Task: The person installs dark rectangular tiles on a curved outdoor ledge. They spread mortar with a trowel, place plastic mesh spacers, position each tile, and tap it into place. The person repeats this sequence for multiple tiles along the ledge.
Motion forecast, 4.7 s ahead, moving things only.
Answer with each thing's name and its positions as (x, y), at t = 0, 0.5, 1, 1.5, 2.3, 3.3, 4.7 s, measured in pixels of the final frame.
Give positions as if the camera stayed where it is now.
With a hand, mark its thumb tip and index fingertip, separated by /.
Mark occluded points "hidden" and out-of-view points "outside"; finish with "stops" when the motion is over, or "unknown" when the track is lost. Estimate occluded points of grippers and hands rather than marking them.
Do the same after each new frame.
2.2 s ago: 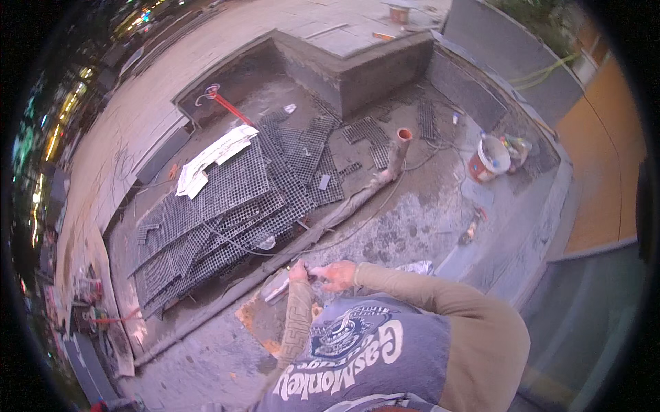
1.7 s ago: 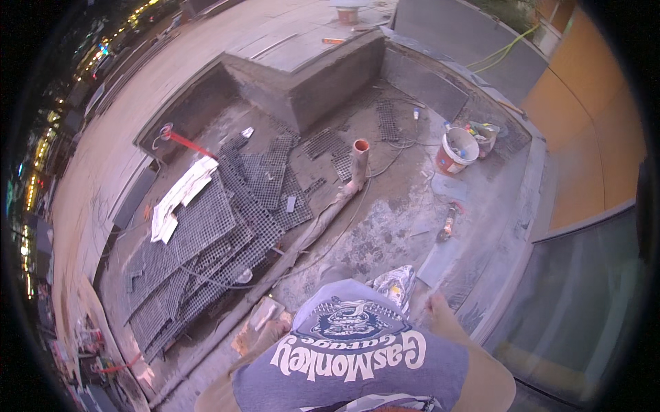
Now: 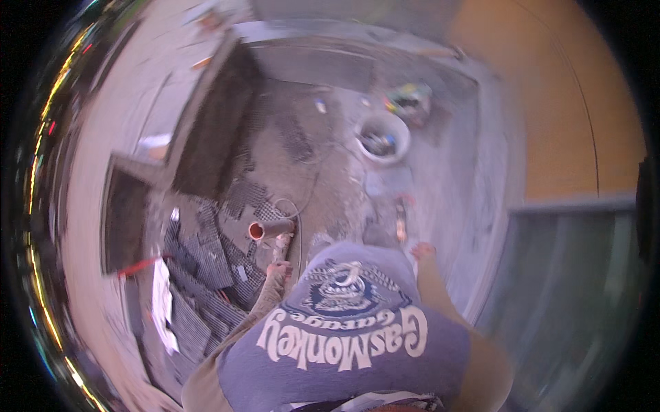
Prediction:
narrow grey tile strip: hidden hidden (355, 30) (355, 30) (375, 52) (269, 16) (232, 18)
left hand: (273, 266)/(274, 267) (326, 178)/(332, 183) (286, 161)/(294, 162) (241, 168)/(245, 171) (240, 180)/(244, 183) (222, 94)/(223, 96) (232, 46)/(232, 42)
right hand: (398, 244)/(394, 243) (343, 162)/(336, 155) (302, 146)/(292, 146) (357, 125)/(354, 127) (369, 86)/(371, 90) (292, 32)/(294, 35) (266, 76)/(267, 79)

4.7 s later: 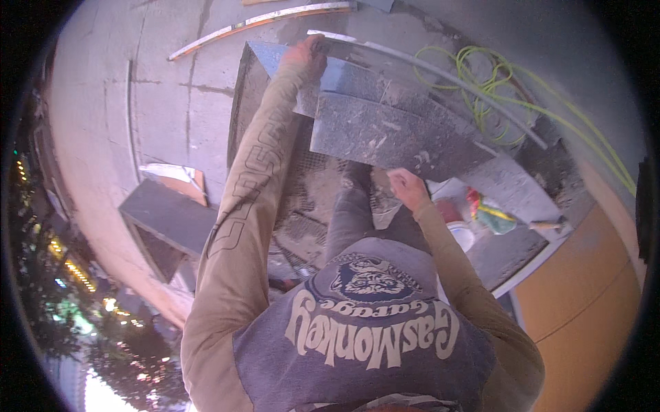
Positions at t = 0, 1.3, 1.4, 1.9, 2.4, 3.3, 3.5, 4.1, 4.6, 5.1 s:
narrow grey tile strip: (332, 46) (300, 36) (303, 37) (300, 36) (308, 36) (325, 40) (295, 34) (424, 73) (486, 109) (487, 121)
long dark stone tile with angled end: (366, 93) (366, 93) (366, 93) (366, 93) (366, 93) (366, 93) (366, 93) (366, 93) (380, 93) (390, 91)
left hand: (322, 56)/(318, 39) (244, 49)/(249, 31) (246, 48)/(255, 31) (243, 46)/(253, 31) (247, 48)/(256, 32) (293, 45)/(302, 35) (279, 42)/(280, 30) (430, 177)/(426, 165) (345, 85)/(335, 85) (352, 73)/(343, 77)
right hand: (393, 178)/(392, 174) (375, 205)/(371, 202) (374, 204)/(370, 201) (372, 204)/(368, 201) (376, 203)/(372, 200) (407, 201)/(403, 199) (422, 201)/(418, 200) (452, 156)/(436, 147) (461, 139)/(464, 144) (461, 143)/(463, 150)

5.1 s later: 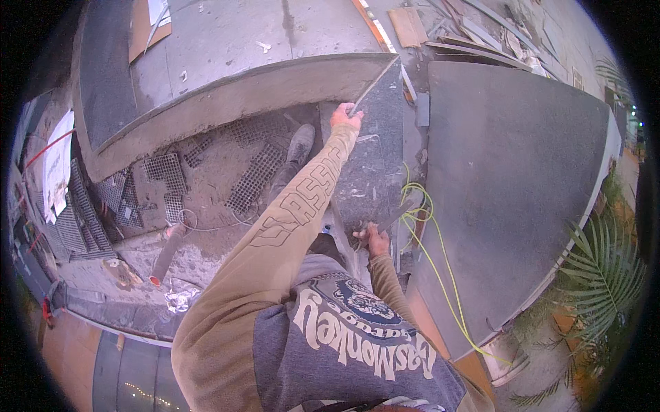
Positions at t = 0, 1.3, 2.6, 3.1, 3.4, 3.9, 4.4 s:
narrow grey tile strip: (391, 222) (374, 251) (343, 189) stops
long dark stone tile with angled end: (376, 152) (295, 72) stops
left hand: (362, 113)/(352, 107) (204, 198)/(202, 197) (142, 326)/(140, 319) (148, 329)/(151, 329) (140, 325)/(139, 324) (170, 321)/(171, 318) (148, 216)/(146, 210)
right hand: (371, 222)/(367, 227) (361, 254)/(361, 254) (139, 346)/(136, 337) (150, 356)/(146, 351) (157, 347)/(158, 343) (214, 338)/(215, 333) (233, 257)/(234, 254)

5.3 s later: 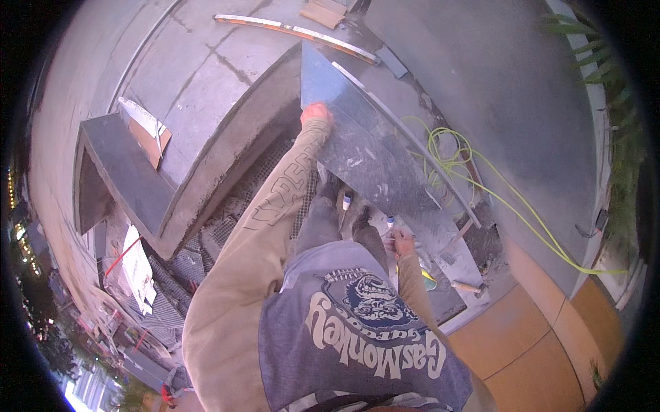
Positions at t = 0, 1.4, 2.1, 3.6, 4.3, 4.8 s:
long dark stone tile with angled end: (366, 139) (347, 145) (346, 143) (331, 142) stops
left hand: (329, 113)/(322, 111) (310, 126)/(304, 122) (312, 120)/(308, 117) (211, 196)/(214, 193) (216, 207)/(217, 202) (219, 249)/(221, 245)
right hand: (394, 229)/(390, 231) (379, 231)/(377, 233) (380, 230)/(378, 231) (197, 196)/(197, 195) (199, 193)/(198, 190) (201, 216)/(201, 214)

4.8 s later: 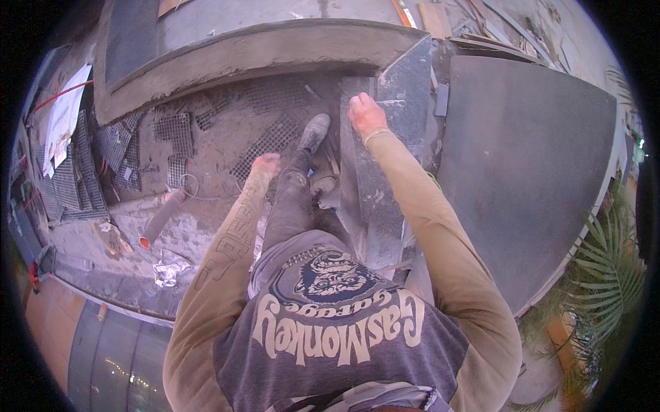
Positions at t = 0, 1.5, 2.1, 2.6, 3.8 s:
left hand: (275, 161)/(279, 157) (205, 212)/(206, 208) (200, 83)/(193, 80) (242, 63)/(231, 57) (338, 75)/(340, 76)
right hand: (353, 108)/(355, 104) (295, 127)/(296, 121) (302, 109)/(296, 97) (339, 89)/(335, 77) (399, 67)/(399, 65)

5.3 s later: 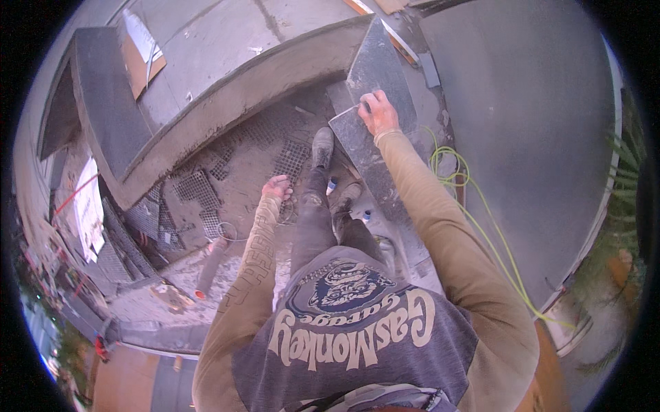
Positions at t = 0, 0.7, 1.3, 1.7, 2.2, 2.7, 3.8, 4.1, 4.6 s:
left hand: (287, 183)/(285, 177) (475, 249)/(470, 246) (493, 341)/(491, 340) (443, 370)/(443, 371) outside/(438, 411) outside outside outside outside
right hand: (362, 108)/(364, 100) (531, 209)/(529, 206) (549, 300)/(547, 298) (505, 358)/(506, 357) (448, 406)/(447, 403) outside outside outside outside

